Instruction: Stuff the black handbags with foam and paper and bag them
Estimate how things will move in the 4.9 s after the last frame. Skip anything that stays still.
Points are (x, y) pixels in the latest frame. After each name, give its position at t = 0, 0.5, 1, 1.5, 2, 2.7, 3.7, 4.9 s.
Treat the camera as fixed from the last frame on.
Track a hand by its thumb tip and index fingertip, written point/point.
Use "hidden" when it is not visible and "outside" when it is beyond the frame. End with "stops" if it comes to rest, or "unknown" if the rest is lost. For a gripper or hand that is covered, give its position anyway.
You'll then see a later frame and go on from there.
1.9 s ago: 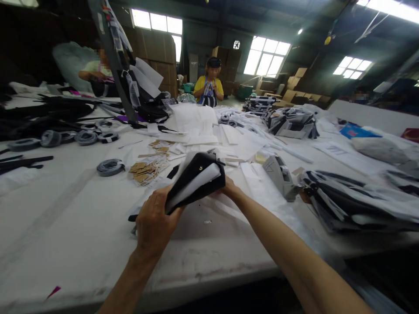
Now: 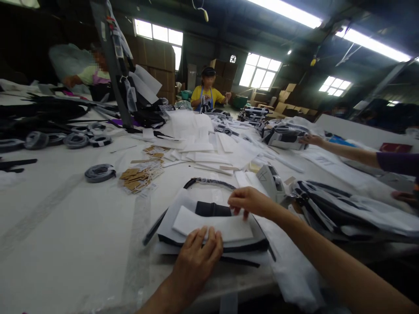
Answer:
black handbag with white foam padding: (211, 225) (209, 223) (208, 218) (208, 215) (209, 218) (210, 218) (209, 219) (205, 216)
translucent plastic strip: (228, 292) (224, 183) (223, 188) (226, 246) (229, 262) (228, 309) (229, 260) (228, 225)
left hand: (214, 249)/(222, 236) (215, 248)/(226, 233) (210, 235)/(223, 225) (214, 239)/(221, 227) (208, 242)/(229, 231) (208, 242)/(227, 230) (222, 242)/(223, 237) (225, 237)/(223, 239)
right hand: (230, 207)/(233, 212) (214, 198)/(217, 191) (224, 193)/(227, 187) (235, 252)/(224, 247) (239, 304)/(231, 293) outside (239, 261)/(231, 256) (225, 217)/(228, 222)

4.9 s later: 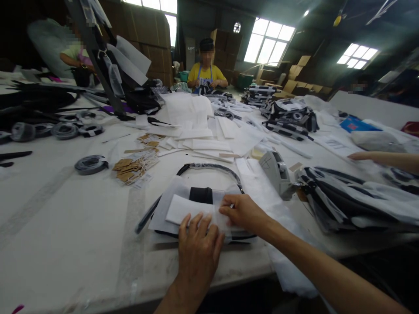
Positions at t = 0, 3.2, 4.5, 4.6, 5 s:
translucent plastic strip: (224, 218) hidden (219, 208) (215, 210) (219, 205)
right hand: (221, 210)/(224, 215) (289, 191)/(287, 196) (212, 201)/(208, 191) (208, 231)/(206, 205) (211, 236)/(197, 222)

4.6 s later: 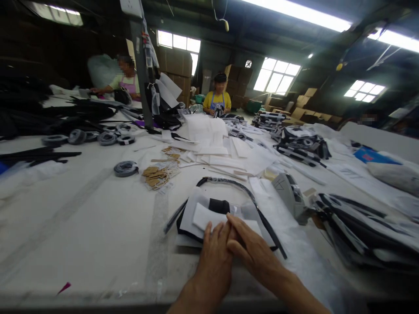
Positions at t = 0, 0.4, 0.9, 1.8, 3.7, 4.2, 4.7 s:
black handbag with white foam padding: (219, 220) (224, 221) (216, 212) (214, 213) hidden (202, 189) (193, 178)
translucent plastic strip: (238, 218) (239, 216) (230, 203) (237, 210) hidden (207, 184) (195, 175)
translucent plastic strip: hidden hidden hidden hidden (267, 204) (220, 225) (211, 217)
left hand: (226, 253)/(238, 227) (214, 208)/(214, 204) (208, 220)/(210, 206) (192, 239)/(205, 225) unknown
right hand: (232, 237)/(229, 213) (231, 246)/(219, 229) (226, 234)/(218, 220) (209, 241)/(206, 224) (261, 206)/(255, 202) (217, 221)/(214, 204) (220, 181)/(219, 171)

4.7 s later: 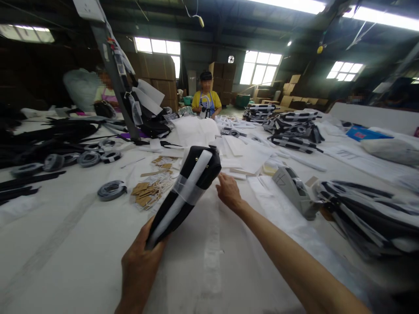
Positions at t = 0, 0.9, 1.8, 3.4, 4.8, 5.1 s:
black handbag with white foam padding: (187, 192) (221, 234) (213, 234) (213, 233) (225, 237) (231, 234)
translucent plastic strip: (188, 188) (245, 238) (246, 254) (240, 238) (244, 237) (254, 235)
translucent plastic strip: (213, 231) (208, 289) (188, 213) (199, 208) (201, 307) outside
left hand: (164, 231)/(154, 217) (195, 267)/(208, 249) (193, 266)/(206, 248) (195, 264)/(207, 246) (193, 260)/(206, 248) (203, 261)/(215, 248)
right hand: (218, 188)/(215, 177) (215, 200)/(218, 203) (183, 207)/(195, 211) (204, 192)/(210, 189) outside outside

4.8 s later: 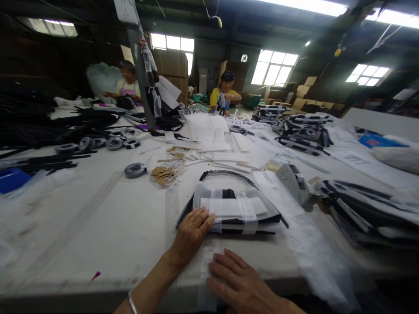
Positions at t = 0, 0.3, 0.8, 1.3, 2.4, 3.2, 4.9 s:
black handbag with white foam padding: (230, 209) (235, 208) (242, 215) (243, 216) (240, 214) (242, 211) hidden
translucent plastic strip: (247, 210) (255, 209) (262, 218) (262, 217) (256, 208) (255, 202) hidden
translucent plastic strip: (211, 253) (217, 260) (232, 258) (232, 238) (228, 224) (226, 213) hidden
left hand: (205, 224)/(215, 216) (212, 225)/(222, 217) (224, 238)/(233, 228) (224, 240)/(231, 230) (223, 240)/(231, 240) (228, 224)/(231, 222) unknown
right hand: (219, 301)/(210, 287) (224, 274)/(218, 279) (242, 275)/(237, 279) (246, 243)/(235, 235) (233, 225)/(234, 231) (228, 209)/(228, 210) (319, 185)/(322, 190)

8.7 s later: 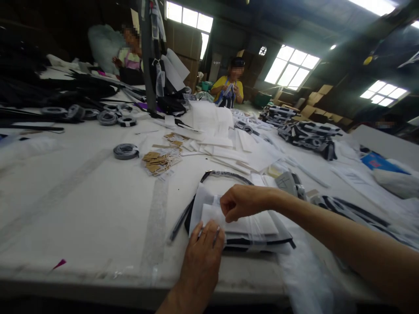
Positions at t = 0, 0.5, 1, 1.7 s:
translucent plastic strip: (254, 229) (251, 222) (252, 221) (252, 213)
translucent plastic strip: (216, 214) (212, 211) (215, 215) (219, 225)
left hand: (215, 243)/(225, 230) (216, 242)/(225, 230) (222, 243)/(224, 230) (170, 176)/(170, 177)
right hand: (230, 220)/(230, 219) (218, 213)/(215, 204) (215, 201)/(215, 188) (200, 204)/(199, 186)

